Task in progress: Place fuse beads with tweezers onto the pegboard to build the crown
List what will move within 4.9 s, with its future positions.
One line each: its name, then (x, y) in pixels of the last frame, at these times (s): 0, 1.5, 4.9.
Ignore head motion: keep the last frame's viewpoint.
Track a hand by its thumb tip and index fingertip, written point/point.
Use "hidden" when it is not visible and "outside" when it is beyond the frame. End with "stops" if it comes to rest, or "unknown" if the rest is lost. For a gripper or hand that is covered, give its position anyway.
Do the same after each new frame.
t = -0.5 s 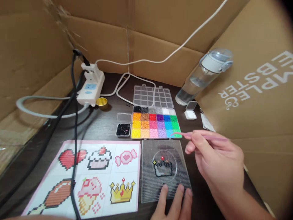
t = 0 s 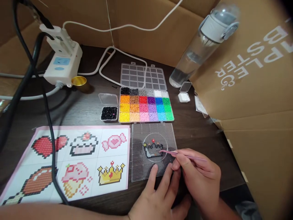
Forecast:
pink tweezers: (184, 156) (181, 157) (144, 99)
right hand: (178, 156)/(176, 153) (176, 157)/(173, 154) (141, 97)/(138, 100)

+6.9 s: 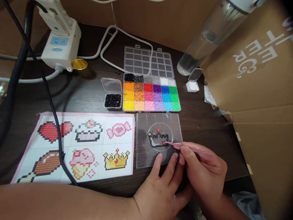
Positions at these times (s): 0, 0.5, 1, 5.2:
pink tweezers: (189, 148) (188, 148) (190, 149) (189, 98)
left hand: (186, 200)/(194, 183) (185, 204)/(194, 185) (183, 206)/(195, 189) (182, 179)/(182, 164)
right hand: (181, 147)/(179, 144) (182, 148)/(180, 144) (185, 148)/(184, 144) (178, 95)/(174, 98)

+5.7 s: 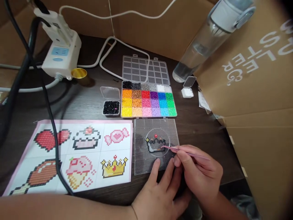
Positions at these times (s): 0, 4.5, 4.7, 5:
pink tweezers: (186, 153) (149, 91) (166, 91) (197, 134)
right hand: (179, 152)/(175, 148) (146, 88)/(143, 93) (157, 89)/(154, 95) (188, 132)/(183, 132)

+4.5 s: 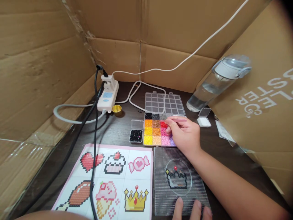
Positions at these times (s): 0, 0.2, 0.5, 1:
pink tweezers: (171, 122) (187, 124) (226, 171) (219, 196)
right hand: (168, 119)/(166, 124) (180, 122)/(177, 127) (215, 168)/(209, 166) (211, 194)/(205, 188)

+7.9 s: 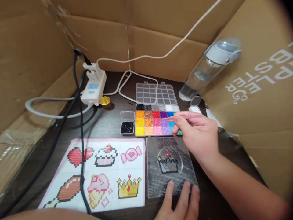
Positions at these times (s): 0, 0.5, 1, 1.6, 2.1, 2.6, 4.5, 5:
pink tweezers: (181, 118) (205, 177) (205, 178) (205, 178) (219, 175) (217, 175) (161, 112) (162, 112)
right hand: (174, 116)/(172, 124) (198, 177)/(193, 172) (197, 178)/(193, 172) (199, 177)/(195, 173) (215, 173)/(212, 167) (217, 174)/(211, 169) (156, 112)/(154, 114) (158, 111)/(155, 113)

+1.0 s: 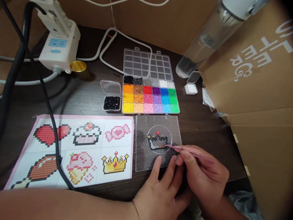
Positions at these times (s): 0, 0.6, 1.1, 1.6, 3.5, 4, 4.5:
pink tweezers: (190, 153) (191, 152) (204, 150) (202, 150) (151, 86) (152, 85) (181, 90)
left hand: (187, 203)/(195, 186) (187, 203)/(195, 185) (185, 207)/(195, 193) (184, 206)/(193, 191) unknown
right hand: (183, 153)/(180, 148) (184, 152)/(181, 149) (200, 149)/(199, 143) (202, 149)/(198, 145) (145, 85)/(143, 88) (147, 84)/(144, 87) (167, 89)/(164, 92)

